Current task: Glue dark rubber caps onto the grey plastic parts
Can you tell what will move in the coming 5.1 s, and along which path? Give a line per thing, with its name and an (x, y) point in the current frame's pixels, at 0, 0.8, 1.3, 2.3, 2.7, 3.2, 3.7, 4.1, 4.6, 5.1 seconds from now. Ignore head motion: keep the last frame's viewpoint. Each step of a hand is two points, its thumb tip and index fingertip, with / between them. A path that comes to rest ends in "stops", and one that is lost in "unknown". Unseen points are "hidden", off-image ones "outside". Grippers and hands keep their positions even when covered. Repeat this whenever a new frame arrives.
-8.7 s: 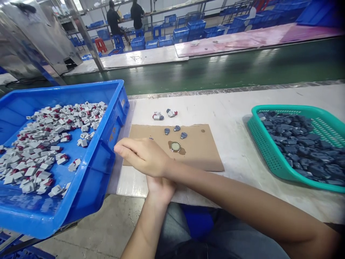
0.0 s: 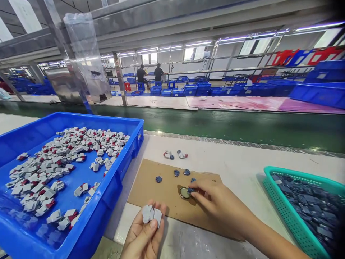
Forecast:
grey and red plastic part: (151, 215) (166, 206) (166, 209) (169, 213) (170, 216) (171, 216) (161, 208) (162, 207) (154, 202) (157, 202)
dark rubber cap: (192, 190) (183, 193) (187, 191) (181, 212) (180, 213) (179, 212) (167, 203) hidden hidden hidden
left hand: (157, 220)/(151, 202) (173, 210)/(163, 197) (173, 211)/(164, 198) (176, 218)/(168, 205) (180, 221)/(169, 209) (179, 221)/(168, 208) (165, 209)/(162, 200) (168, 208)/(166, 199) (162, 201)/(161, 193) (163, 203)/(159, 194)
right hand: (194, 190)/(188, 191) (188, 192)/(186, 197) (192, 194)/(186, 193) (185, 215)/(183, 217) (183, 214)/(179, 216) (180, 214)/(178, 214) (172, 168)/(163, 172) (138, 156)/(133, 166) (131, 160)/(131, 174) (138, 157)/(139, 171)

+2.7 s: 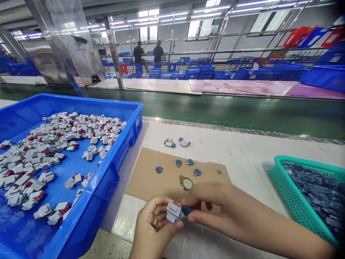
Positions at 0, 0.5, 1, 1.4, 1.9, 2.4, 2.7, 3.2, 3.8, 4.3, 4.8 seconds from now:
grey and red plastic part: (174, 212) (174, 211) (163, 204) (164, 203) (156, 196) (159, 196) (157, 196) (149, 197) (154, 201) (155, 202) (162, 207)
dark rubber cap: (187, 210) (184, 208) (171, 198) hidden hidden hidden hidden (150, 188) (152, 191) (153, 193) (166, 196)
left hand: (186, 219)/(173, 204) (185, 218)/(172, 203) (169, 206)/(165, 194) (172, 206)/(169, 193) (165, 197)/(163, 186) (165, 199)/(161, 187) (163, 198)/(161, 188) (147, 196)/(151, 189) (152, 195)/(156, 192) (154, 194)/(158, 196) (160, 194)/(167, 191)
right hand: (190, 212)/(185, 214) (186, 211)/(183, 210) (181, 161)/(168, 165) (136, 146)/(130, 158) (127, 151)/(128, 166) (137, 147)/(138, 163) (138, 144)/(135, 160) (157, 185)/(146, 173) (154, 201)/(145, 183) (152, 205)/(150, 187) (164, 201)/(159, 198)

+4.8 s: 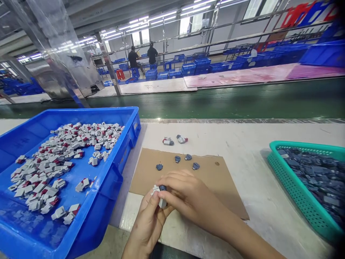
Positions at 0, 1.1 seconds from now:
grey and red plastic part: (160, 199) (146, 198)
dark rubber cap: (163, 189) (146, 188)
left hand: (158, 188)/(164, 185) (144, 184)/(153, 194)
right hand: (160, 192)/(156, 191) (184, 198)/(182, 185)

